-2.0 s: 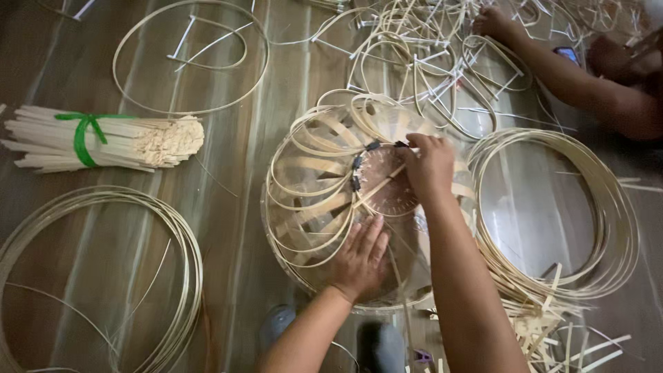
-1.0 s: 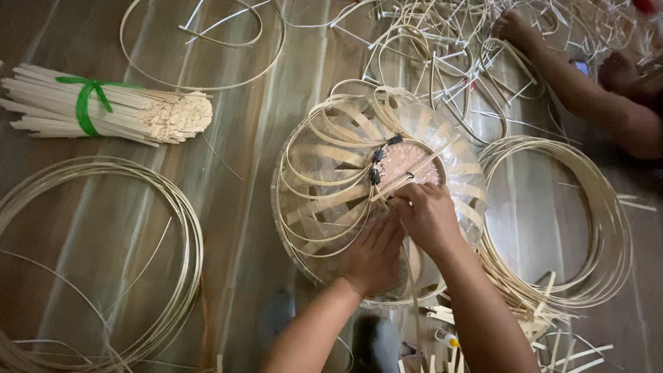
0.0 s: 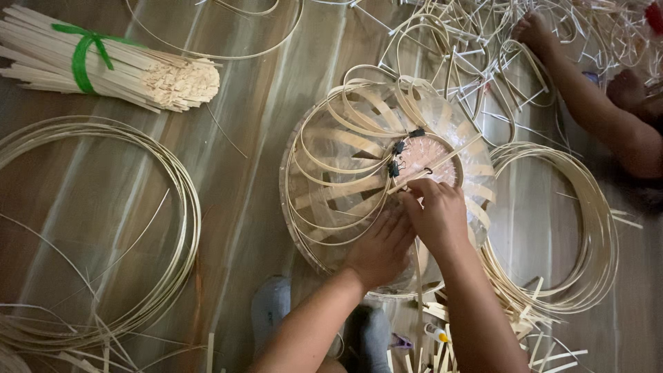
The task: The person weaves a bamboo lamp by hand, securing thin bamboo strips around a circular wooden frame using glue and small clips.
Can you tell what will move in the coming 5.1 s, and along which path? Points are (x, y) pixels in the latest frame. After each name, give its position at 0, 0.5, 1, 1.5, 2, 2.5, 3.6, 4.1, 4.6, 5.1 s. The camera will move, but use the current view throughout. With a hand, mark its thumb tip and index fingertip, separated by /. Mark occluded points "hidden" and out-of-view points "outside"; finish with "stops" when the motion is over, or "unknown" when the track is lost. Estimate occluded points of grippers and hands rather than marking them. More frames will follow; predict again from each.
round bamboo lamp frame: (387, 186) (386, 184) (384, 185) (389, 178) (409, 176) (400, 176) (401, 184) (398, 188) (401, 186) (401, 184)
black binder clip: hidden hidden (400, 197) (415, 195) stops
thin bamboo strip: (420, 280) (418, 281) (414, 281) (402, 292) (430, 267) (421, 254) (422, 265) (407, 267) (410, 267) (413, 265)
thin bamboo strip: (466, 268) (466, 268) (466, 268) (466, 268) (466, 268) (466, 268) (466, 268) (470, 267) (449, 266) (432, 273)
left hand: (407, 252)/(414, 219) (408, 246)/(412, 217) (410, 246)/(412, 216) (402, 241)/(415, 224) (306, 238)/(294, 223) (311, 243)/(301, 237) (324, 264)/(327, 262) (326, 268)/(319, 254) stops
right hand: (403, 195)/(412, 186) (400, 195)/(408, 193) (404, 211)/(416, 195) (400, 371)/(382, 347) (379, 332)/(371, 319) (352, 278)/(338, 259) (365, 298)/(352, 275) (476, 350)/(477, 325) (384, 308)/(383, 300) (376, 304)/(359, 283)

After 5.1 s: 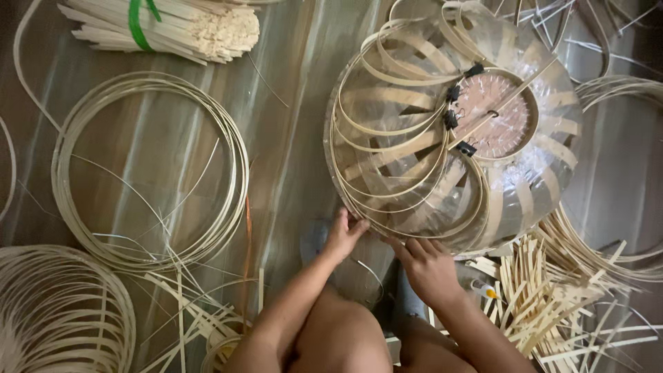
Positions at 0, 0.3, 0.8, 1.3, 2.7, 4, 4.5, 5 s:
round bamboo lamp frame: (453, 130) (453, 130) (450, 131) (447, 127) (456, 137) (429, 163) stops
thin bamboo strip: (460, 222) (460, 223) (457, 223) (457, 221) outside stops
thin bamboo strip: (476, 234) (476, 236) (472, 235) (471, 235) outside stops
left hand: (367, 222)/(357, 207) (367, 222)/(356, 206) (364, 221)/(356, 205) (355, 209)/(348, 196) (333, 208)/(343, 214) (269, 209)/(284, 208) (277, 208)/(290, 212) (281, 216)/(285, 211)
right hand: (408, 260)/(391, 239) (407, 259)/(390, 238) (403, 257)/(387, 236) (406, 258)/(394, 235) (488, 235)/(516, 218) (520, 291)/(527, 295) (512, 283)/(517, 286) (505, 286)/(511, 290)

